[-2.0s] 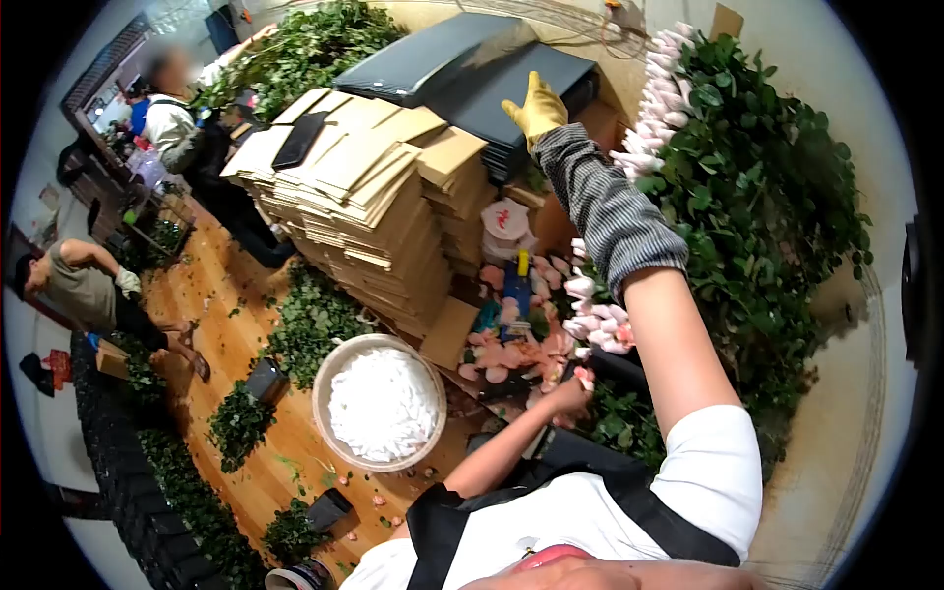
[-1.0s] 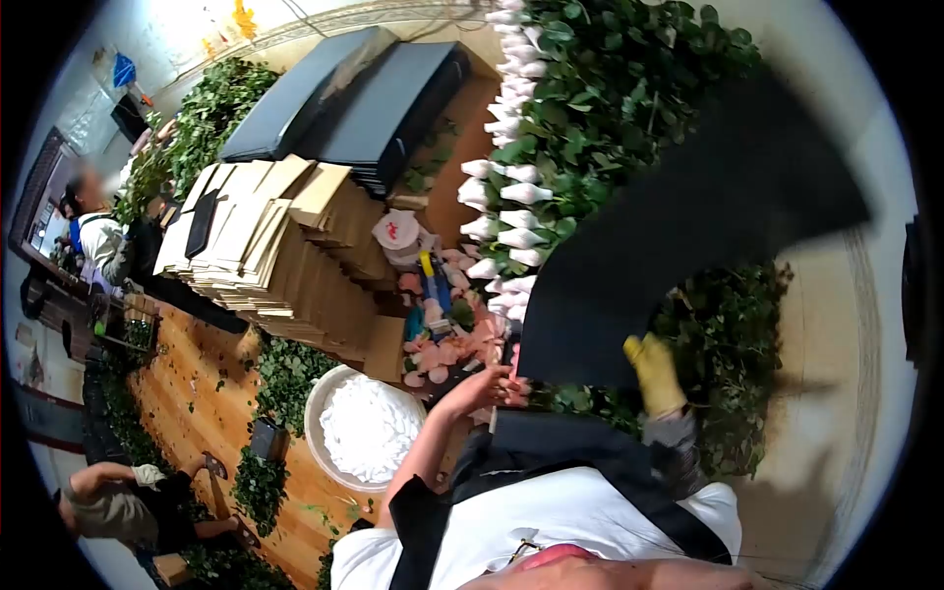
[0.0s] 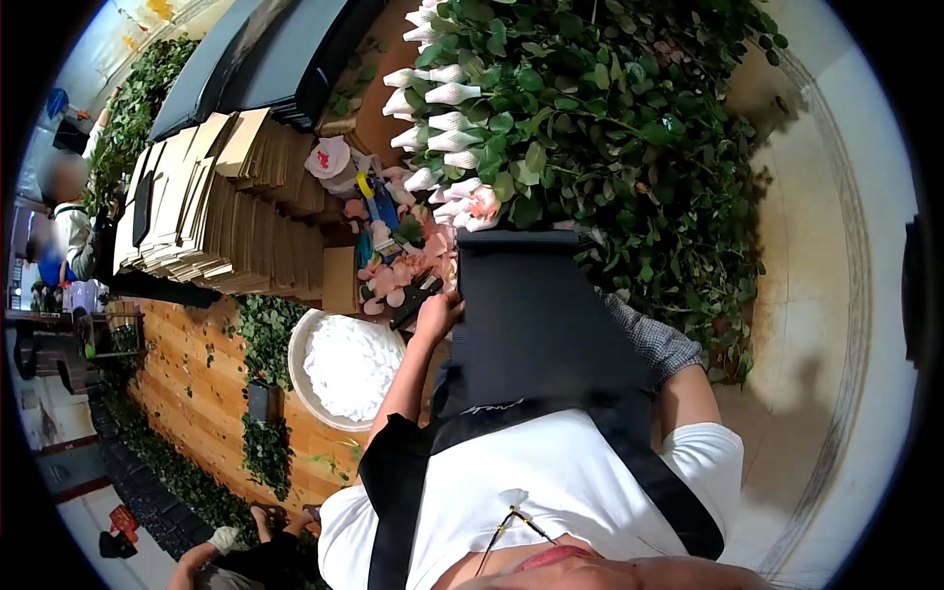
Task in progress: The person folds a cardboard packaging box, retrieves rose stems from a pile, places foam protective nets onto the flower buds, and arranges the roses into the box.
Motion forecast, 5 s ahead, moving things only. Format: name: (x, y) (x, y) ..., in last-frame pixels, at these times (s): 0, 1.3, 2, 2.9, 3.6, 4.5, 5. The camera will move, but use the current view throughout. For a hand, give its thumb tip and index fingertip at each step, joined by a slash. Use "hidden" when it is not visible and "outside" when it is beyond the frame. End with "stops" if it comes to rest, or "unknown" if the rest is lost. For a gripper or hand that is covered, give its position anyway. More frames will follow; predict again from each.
black corrugated wrapping sheet: (531, 317) (532, 258) (514, 261) (524, 264) (511, 253) (573, 246) (573, 246)
small brown cardboard piece: hidden hidden hidden (451, 300) (477, 274) (491, 283) (492, 282)
left hand: (462, 302)/(453, 305) (537, 259)/(526, 236) (370, 263)/(361, 253) (432, 301)/(440, 301) (487, 281)/(472, 281) (493, 298)/(492, 287) (494, 295)/(491, 286)
right hand: (569, 323)/(570, 296) (509, 309)/(488, 266) (507, 309)/(488, 264) (506, 305)/(489, 264) (498, 286)/(492, 267) (568, 220)/(551, 181) (662, 190)/(652, 167)

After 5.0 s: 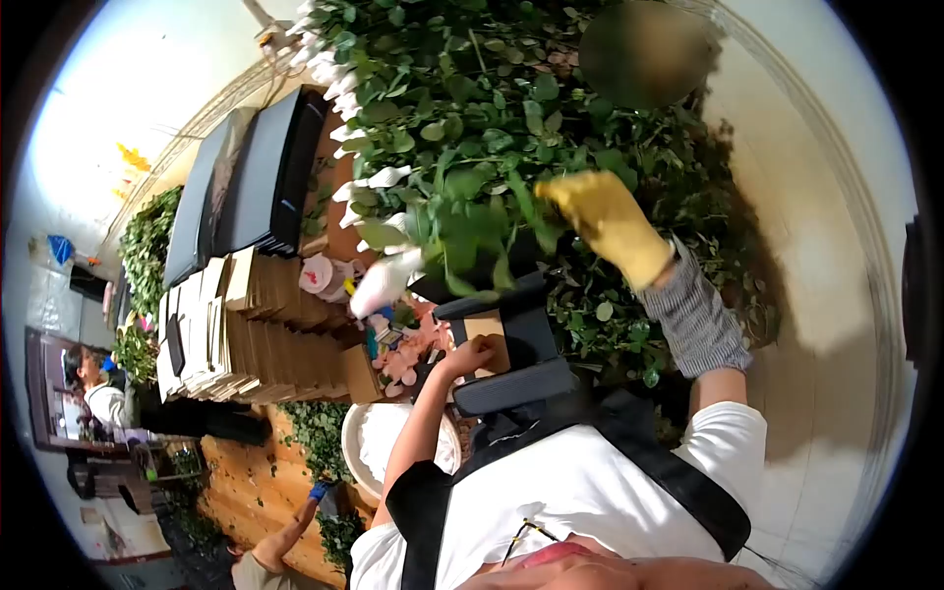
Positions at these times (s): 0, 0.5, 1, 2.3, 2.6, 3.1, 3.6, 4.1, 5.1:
pink rose without net: hidden hidden hidden hidden hidden hidden hidden (323, 58) (405, 112)
leafy pink rose stem: (465, 236) (542, 342) (530, 344) (520, 358) stops
leafy pink rose stem: hidden hidden (480, 181) (536, 334) stops
bunch of netted roses: hidden hidden hidden hidden hidden hidden (457, 144) (420, 56) (458, 91)
left hand: (492, 350)/(489, 342) (487, 352)/(492, 346) (488, 361)/(486, 348) (486, 367)/(496, 352) (486, 370)/(488, 338) (482, 362)/(483, 340) stops
right hand: (571, 205)/(550, 191) (591, 346)/(583, 339) (515, 172)/(513, 161) (572, 337)/(571, 337) (570, 313)/(559, 292) (537, 203)/(518, 168) (549, 183)/(532, 178) (506, 13)/outside (515, 75)/(514, 58)

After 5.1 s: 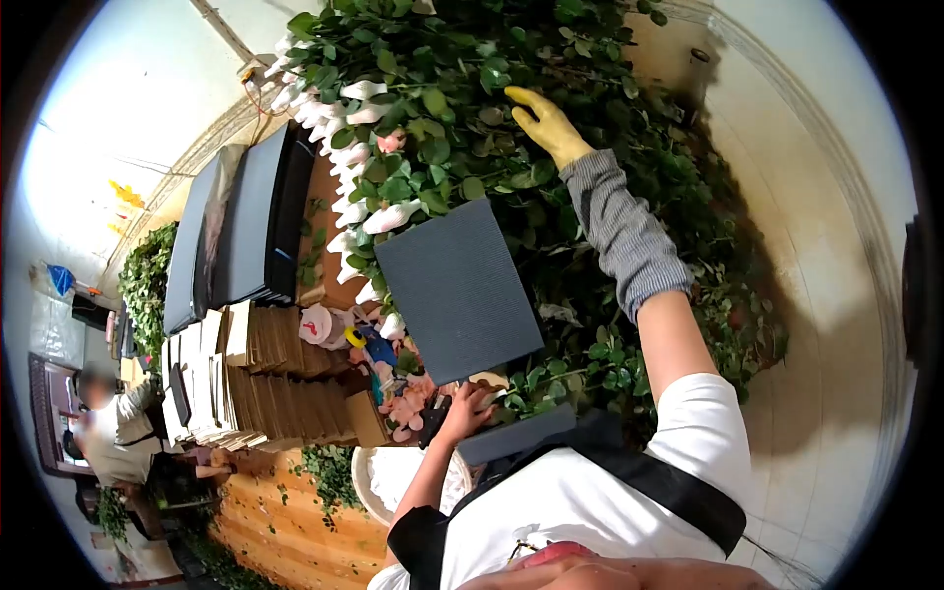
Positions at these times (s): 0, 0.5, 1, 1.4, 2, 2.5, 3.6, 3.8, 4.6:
leafy pink rose stem: hidden hidden hidden hidden (493, 147) (549, 138) (547, 381) (555, 395) (555, 395)
right hand: (510, 110)/(508, 90) (547, 284)/(540, 259) (554, 205)/(550, 190) (563, 175)/(566, 164) (546, 166)/(537, 141) (622, 82)/(616, 50) (582, 364)/(577, 355) (593, 343)/(588, 322) (679, 316)/(673, 315)

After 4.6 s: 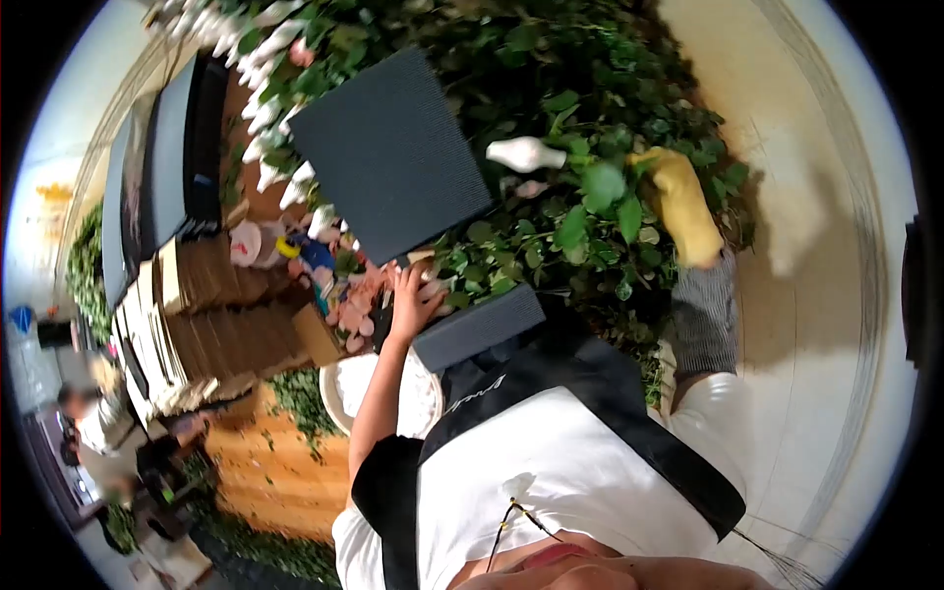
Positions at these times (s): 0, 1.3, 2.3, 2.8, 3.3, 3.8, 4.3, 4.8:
leafy pink rose stem: (597, 177) (472, 248) hidden hidden hidden hidden hidden hidden
leafy pink rose stem: hidden hidden hidden outside hidden (434, 196) (486, 242) (406, 255)
left hand: (442, 291)/(430, 267) (402, 318)/(396, 317) (443, 295)/(423, 261) (441, 298)/(421, 264) (443, 297)/(421, 265) (443, 301)/(422, 264) (442, 292)/(422, 267) (439, 294)/(423, 265)
right hand: (642, 176)/(635, 174) (504, 245)/(506, 240) (498, 60)/(488, 31) unknown

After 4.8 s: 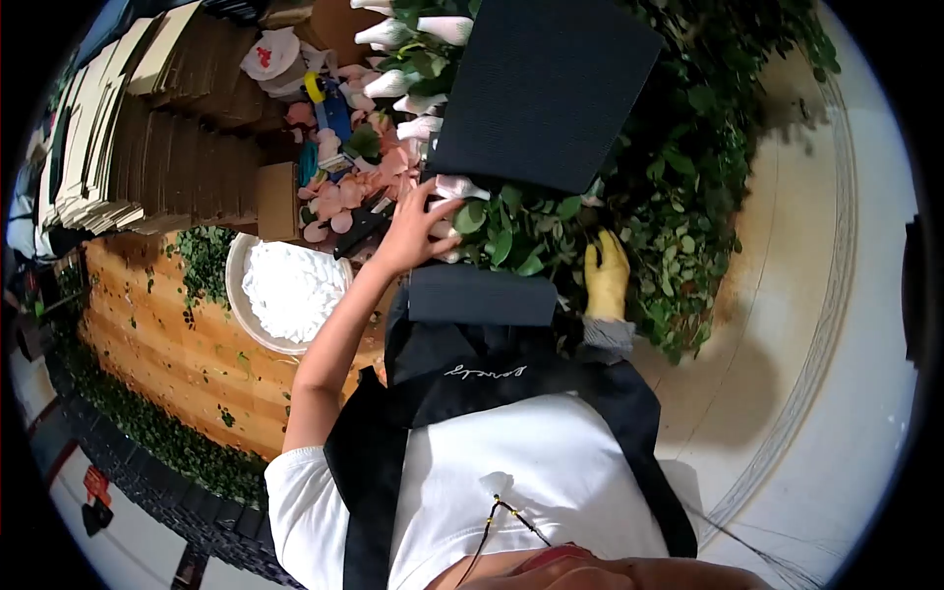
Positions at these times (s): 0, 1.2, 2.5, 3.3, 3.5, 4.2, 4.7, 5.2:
leafy pink rose stem: (516, 209) (516, 209) (516, 209) hidden hidden (468, 185) (451, 182) (451, 182)
bunch of white foam nets: hidden hidden hidden hidden hidden (460, 184) (362, 222) hidden
left hand: (454, 238)/(458, 201) (433, 241)/(414, 238) (452, 200)/(442, 211) (442, 184)/(437, 189) (444, 183)/(435, 190) (462, 188)/(446, 184) (337, 228)/(343, 234) (370, 235)/(371, 234)
right hand: (593, 245)/(603, 228) (479, 243)/(491, 231) (485, 216)/(498, 215) (492, 205)/(505, 206) (496, 202)/(503, 194) (493, 206)/(498, 183) (500, 196)/(504, 188) (494, 196)/(500, 188)

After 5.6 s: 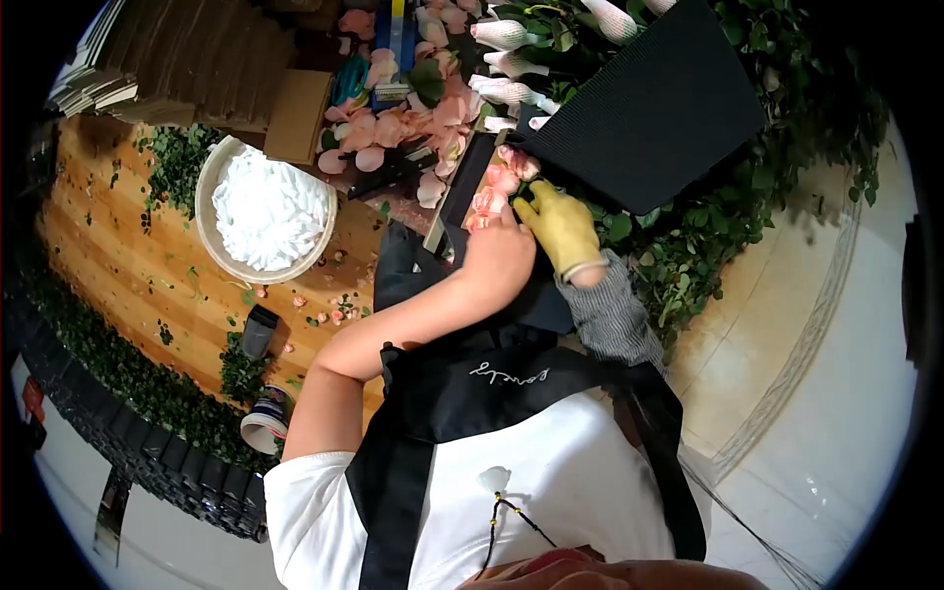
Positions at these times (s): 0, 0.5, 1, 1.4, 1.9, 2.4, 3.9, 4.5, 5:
black corrugated wrapping sheet: (646, 125) (646, 125) (646, 125) (646, 125) (646, 125) (646, 125) (514, 248) (524, 248) (524, 248)
small brown cardboard piece: hidden hidden hidden hidden hidden hidden hidden (296, 105) (415, 178)
left hand: (515, 246)/(507, 238) (522, 230)/(510, 214) (497, 180)/(491, 159) (506, 181)/(494, 159) (502, 184)/(493, 157) (475, 150)/(471, 144) (440, 226)/(432, 211) (311, 132)/(270, 120) (435, 246)/(434, 161)
right hand: (518, 205)/(534, 194) (531, 213)/(534, 197) (526, 197)/(533, 182) (526, 202)/(530, 184) (518, 200)/(533, 171) (519, 200)/(527, 173) (519, 234)/(526, 182) stops

